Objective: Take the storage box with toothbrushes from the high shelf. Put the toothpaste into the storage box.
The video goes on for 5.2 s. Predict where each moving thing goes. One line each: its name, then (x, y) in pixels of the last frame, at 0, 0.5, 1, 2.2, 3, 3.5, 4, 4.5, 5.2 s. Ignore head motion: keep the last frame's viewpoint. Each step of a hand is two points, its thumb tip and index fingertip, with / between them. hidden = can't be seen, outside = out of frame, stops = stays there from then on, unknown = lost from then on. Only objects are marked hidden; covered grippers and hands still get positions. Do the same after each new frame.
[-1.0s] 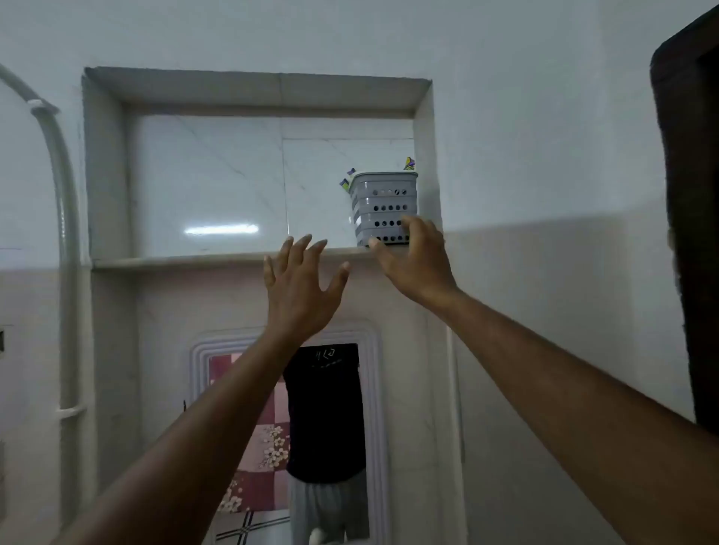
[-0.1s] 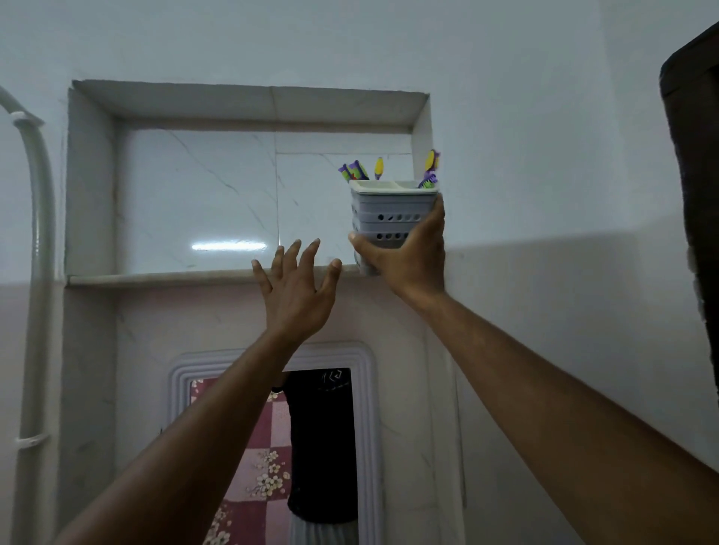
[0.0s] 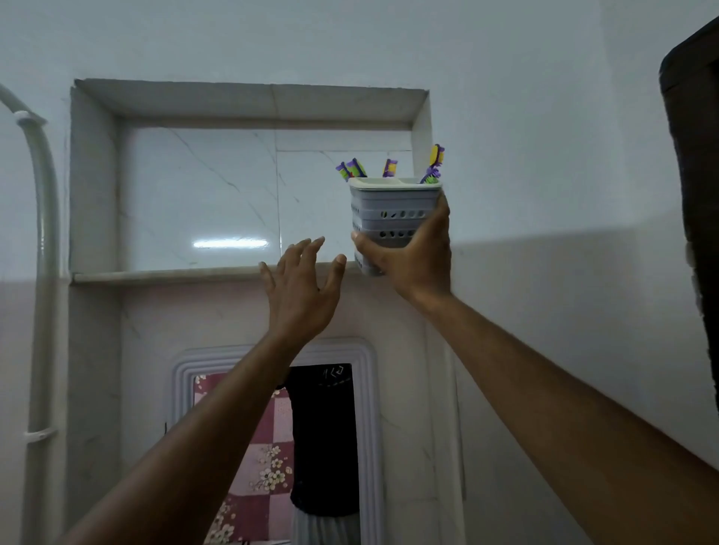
gray perforated storage box with toothbrushes: (397, 225) (417, 376) outside outside outside outside outside outside outside
left hand: (338, 256)/(321, 237) (348, 392)/(335, 367) outside outside outside outside outside outside outside
right hand: (353, 234)/(436, 191) (373, 389)/(447, 336) outside outside outside outside outside outside outside

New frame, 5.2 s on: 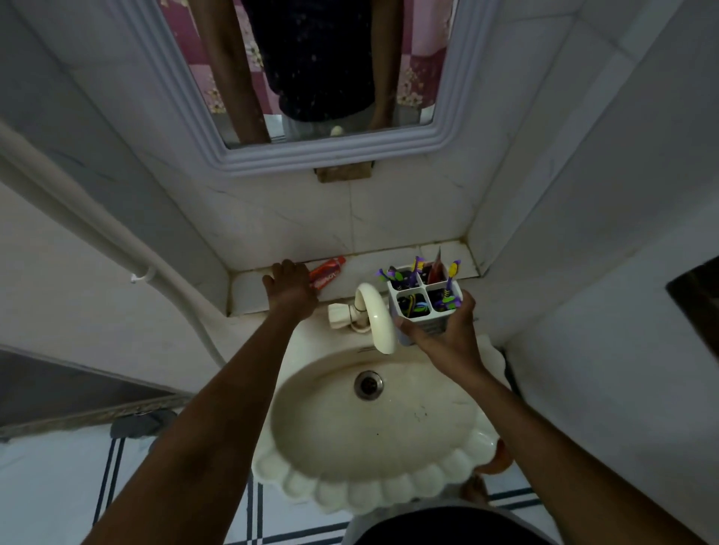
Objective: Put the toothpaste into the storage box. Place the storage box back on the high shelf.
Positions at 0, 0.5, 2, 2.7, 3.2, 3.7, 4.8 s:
gray perforated storage box with toothbrushes: (424, 301) (414, 291) (428, 300) (479, 258) outside hidden hidden
small red toothpaste tube with white cap: (436, 271) (425, 261) (433, 270) (491, 198) hidden hidden hidden
large orange-red toothpaste tube: (317, 276) (341, 240) (451, 312) (519, 233) hidden hidden hidden
left hand: (314, 291)/(298, 277) (332, 248)/(330, 233) (406, 282)/(407, 278) (400, 230)/(371, 207) outside unknown
right hand: (398, 323)/(447, 285) (387, 313)/(437, 275) (393, 329)/(444, 283) (445, 251)/(504, 205) unknown

